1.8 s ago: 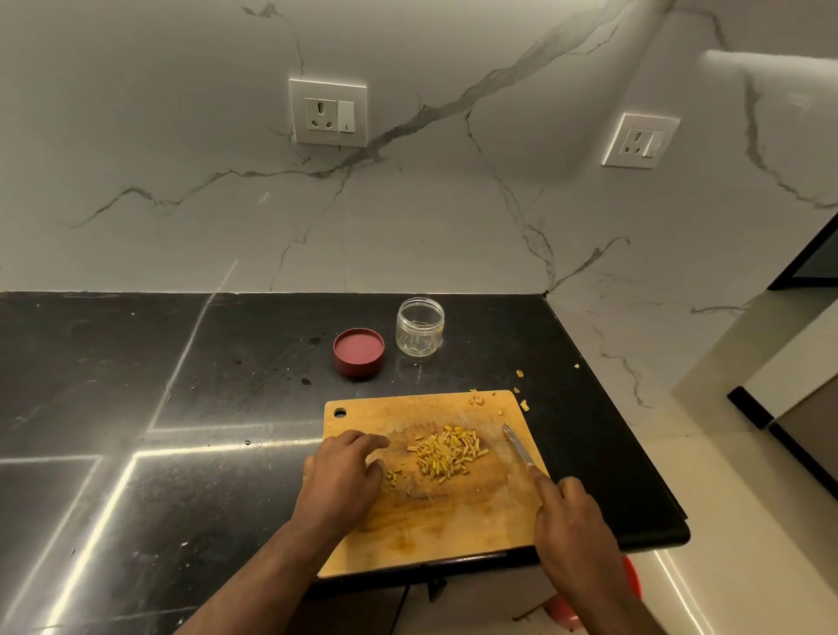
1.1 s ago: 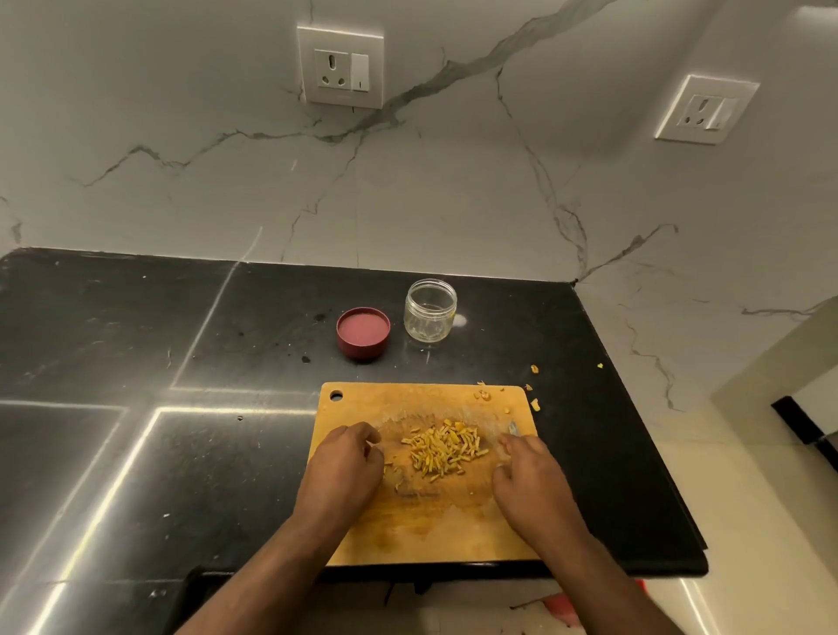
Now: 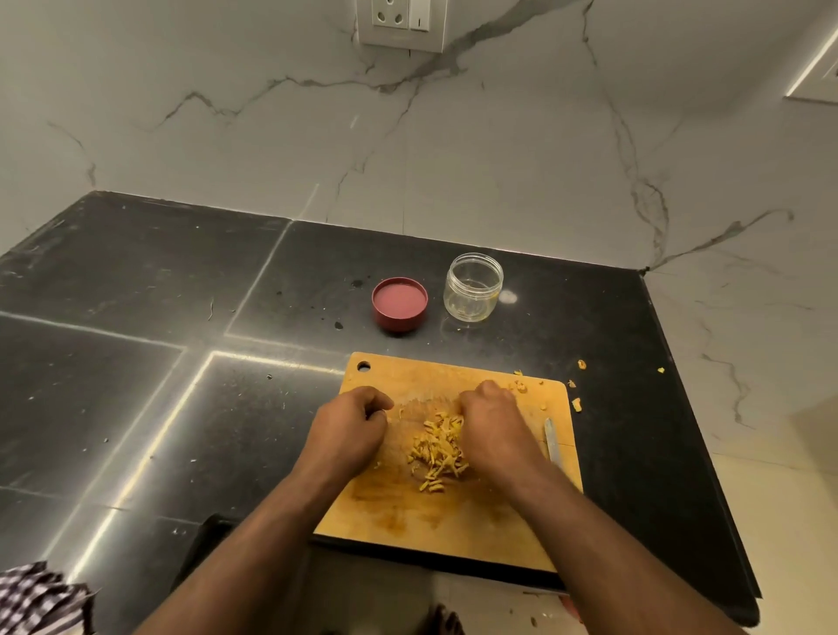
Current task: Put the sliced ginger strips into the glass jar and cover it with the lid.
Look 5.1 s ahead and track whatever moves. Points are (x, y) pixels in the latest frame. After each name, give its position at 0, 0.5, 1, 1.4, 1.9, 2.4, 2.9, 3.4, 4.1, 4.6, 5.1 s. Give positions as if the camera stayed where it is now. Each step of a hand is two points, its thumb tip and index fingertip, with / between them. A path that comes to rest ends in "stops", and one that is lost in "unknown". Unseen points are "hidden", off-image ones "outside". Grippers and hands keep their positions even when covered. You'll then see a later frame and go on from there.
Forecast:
clear glass jar: (473, 288) (471, 287) (481, 280) (414, 363) (362, 380) (370, 387) (373, 393) (384, 397) (364, 394) (352, 386) (339, 382)
pile of ginger strips: (439, 449) (443, 452) (443, 452) (443, 452) (436, 451) (421, 459) (423, 459) (436, 462) (436, 462) (424, 460) (412, 467)
left hand: (381, 406)/(392, 399) (402, 422)/(431, 410) (413, 406)/(420, 396) (363, 342)/(411, 364) (322, 352)/(375, 365) (327, 355)/(378, 370) (331, 355)/(381, 371) (342, 360)/(392, 376) (327, 361)/(380, 374) (313, 358)/(366, 365) (298, 357)/(353, 360)
right hand: (464, 413)/(450, 395) (477, 312)/(475, 278) (490, 307)/(483, 288) (441, 371)/(429, 362) (439, 465)/(454, 423) (413, 448)/(416, 415) (438, 449)/(423, 434) (424, 386)/(414, 363) (487, 411)/(473, 394) (463, 427)/(449, 402) (386, 419)/(377, 404)

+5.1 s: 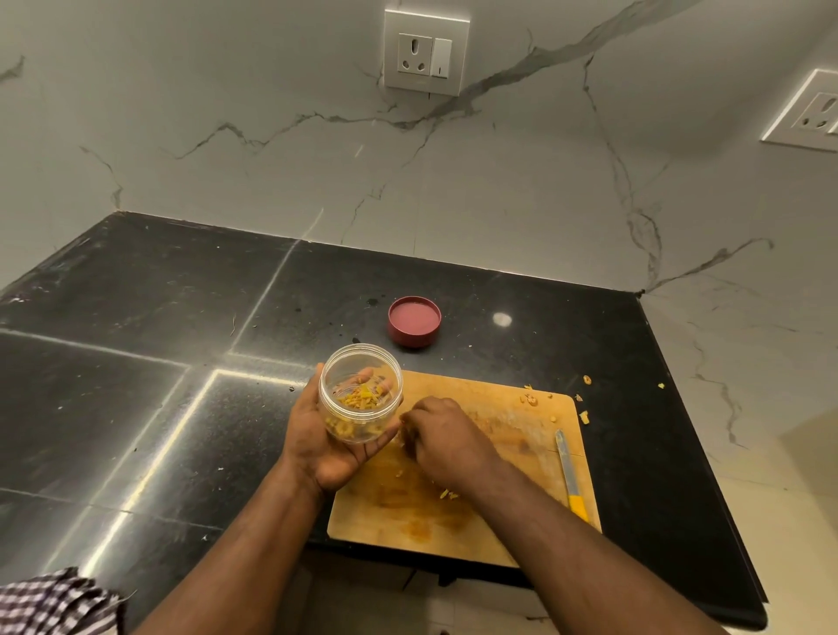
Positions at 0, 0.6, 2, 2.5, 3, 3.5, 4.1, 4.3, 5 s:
clear glass jar: (360, 394) (380, 393) (406, 403) (410, 407) (423, 416) (411, 413) (389, 395) stops
pile of ginger strips: (439, 471) (435, 476) (465, 494) (468, 486) (429, 422) (411, 418) (389, 399) stops
left hand: (327, 368)/(377, 372) (347, 366)/(394, 374) (377, 370)/(422, 383) (379, 372)/(424, 387) (395, 377)/(439, 395) (381, 376)/(425, 393) (359, 365)/(403, 378) (360, 368)/(404, 383) (356, 369)/(398, 384)
right hand: (409, 428)/(399, 414) (425, 468)/(420, 449) (471, 493)/(447, 469) (477, 467)/(462, 462) (452, 393)/(437, 378) (494, 429)/(482, 418) (484, 482)/(471, 479) (495, 455)/(488, 446) (438, 335)/(457, 305)

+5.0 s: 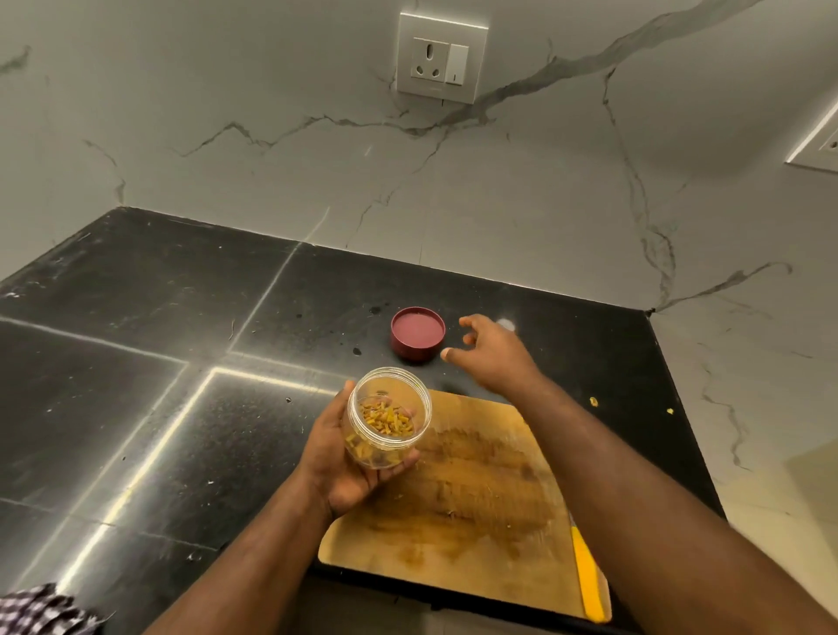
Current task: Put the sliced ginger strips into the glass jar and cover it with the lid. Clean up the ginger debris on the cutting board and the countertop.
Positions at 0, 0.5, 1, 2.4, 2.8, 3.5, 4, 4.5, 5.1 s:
yellow-handled knife: (579, 539) (579, 539) (579, 539) (579, 539) (579, 539) (579, 539) (579, 539) (569, 553) (617, 540)
wooden cutting board: (461, 495) (461, 495) (461, 495) (461, 495) (461, 495) (461, 495) (461, 495) (461, 495) (478, 506)
clear glass jar: (386, 418) (379, 426) (392, 412) (430, 409) (431, 411) (463, 352) stops
maroon jar lid: (418, 333) (412, 334) (447, 350) (468, 393) (463, 393) (467, 325) stops
pile of ginger strips: (386, 420) (378, 430) (391, 416) (418, 421) (418, 423) (460, 364) stops
left hand: (355, 385)/(399, 401) (346, 386)/(390, 405) (361, 377)/(401, 398) (415, 364)/(435, 397) (413, 366)/(435, 398) (403, 415)/(409, 412) (422, 446)/(425, 427) (398, 451)/(394, 425) (377, 418)/(367, 435)
right hand: (442, 352)/(463, 320) (397, 354)/(426, 300) (439, 354)/(459, 316) (463, 402)/(473, 336) (464, 370)/(476, 346) (449, 346)/(480, 297) (554, 503)/(566, 491) (560, 552)/(578, 551) (601, 544)/(612, 542)

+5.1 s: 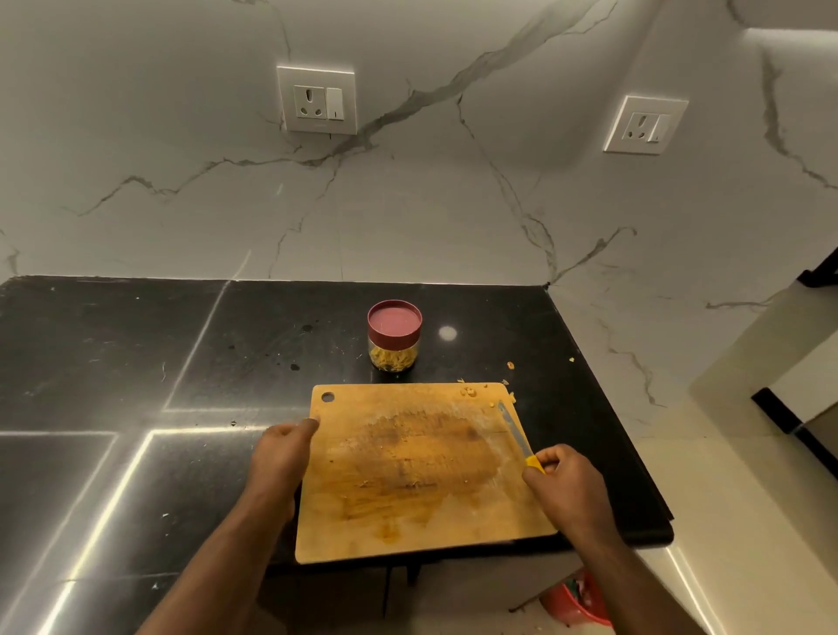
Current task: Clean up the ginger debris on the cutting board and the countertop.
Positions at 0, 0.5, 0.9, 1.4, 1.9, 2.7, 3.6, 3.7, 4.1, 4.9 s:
yellow-handled knife: (530, 458) (552, 486) outside outside outside outside (715, 585) (709, 588) (693, 609) (664, 586)
wooden cutting board: (422, 467) (418, 515) (467, 623) outside outside outside outside outside outside outside
fine ginger peel crumbs: (469, 390) (461, 411) (518, 495) (607, 626) (758, 634) (686, 557) (652, 544) (652, 543) (655, 555) (614, 559)
left hand: (318, 414)/(314, 433) (280, 494)/(318, 503) outside/(344, 627) outside outside outside outside outside outside outside
right hand: (526, 471)/(533, 466) (540, 502)/(549, 484) outside/(639, 623) outside outside outside (715, 594)/(709, 590) (709, 593)/(702, 591) (690, 608)/(680, 607) (662, 588)/(653, 583)

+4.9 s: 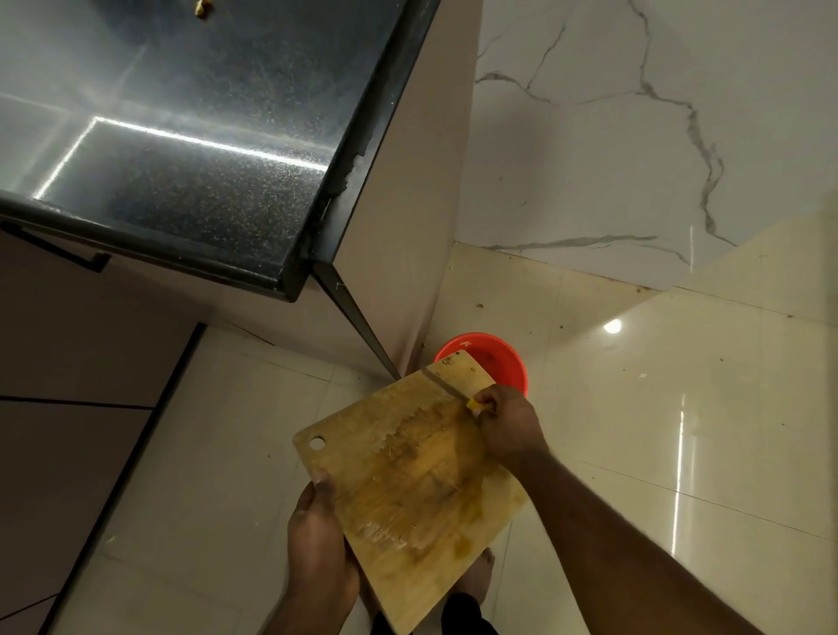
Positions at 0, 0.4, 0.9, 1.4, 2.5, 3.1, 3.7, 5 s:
yellow-handled knife: (471, 403) (472, 408) (411, 477) (433, 447) (465, 440) (110, 623) outside outside
wooden cutting board: (419, 478) (416, 482) (414, 463) (416, 469) (362, 483) (110, 597) outside outside
left hand: (324, 470)/(350, 462) (316, 472)/(344, 463) (336, 450)/(350, 447) (330, 446)/(349, 448) (236, 491)/(266, 484) outside outside outside
right hand: (482, 408)/(476, 399) (483, 413)/(475, 404) (444, 470)/(432, 464) (454, 453)/(441, 448) (481, 459)/(469, 452) outside/(70, 618) outside outside

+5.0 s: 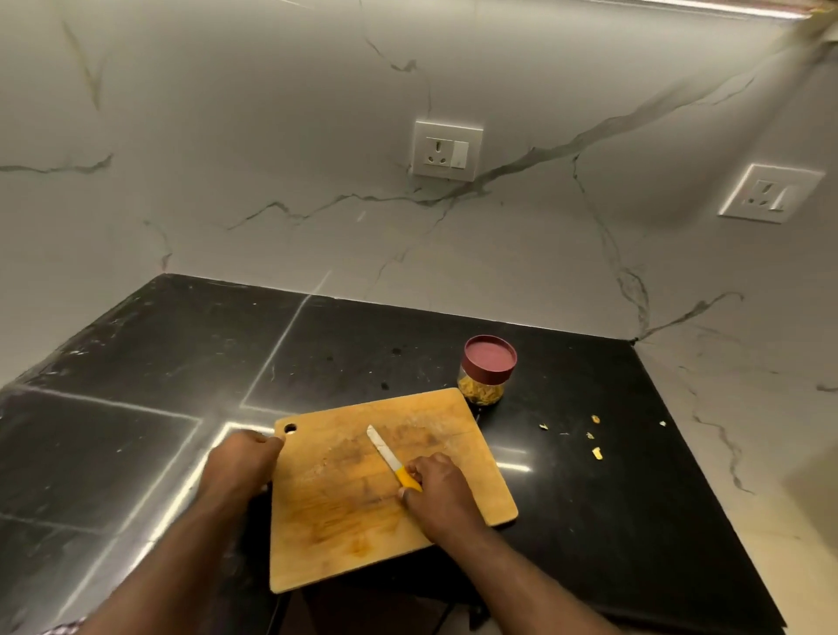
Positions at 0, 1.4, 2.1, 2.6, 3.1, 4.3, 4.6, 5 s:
coarse ginger scraps: (592, 439) (548, 431) (586, 491) (587, 536) (584, 554) outside outside outside
left hand: (282, 437)/(280, 458) (541, 407)/(545, 399) (536, 455)/(549, 455) outside (566, 613)/(604, 622) (573, 622)/(610, 628) outside outside
right hand: (398, 485)/(403, 461) (573, 428)/(556, 407) (596, 465)/(575, 452) (605, 500)/(586, 487) (587, 507)/(562, 489) (646, 631)/(613, 607) outside outside

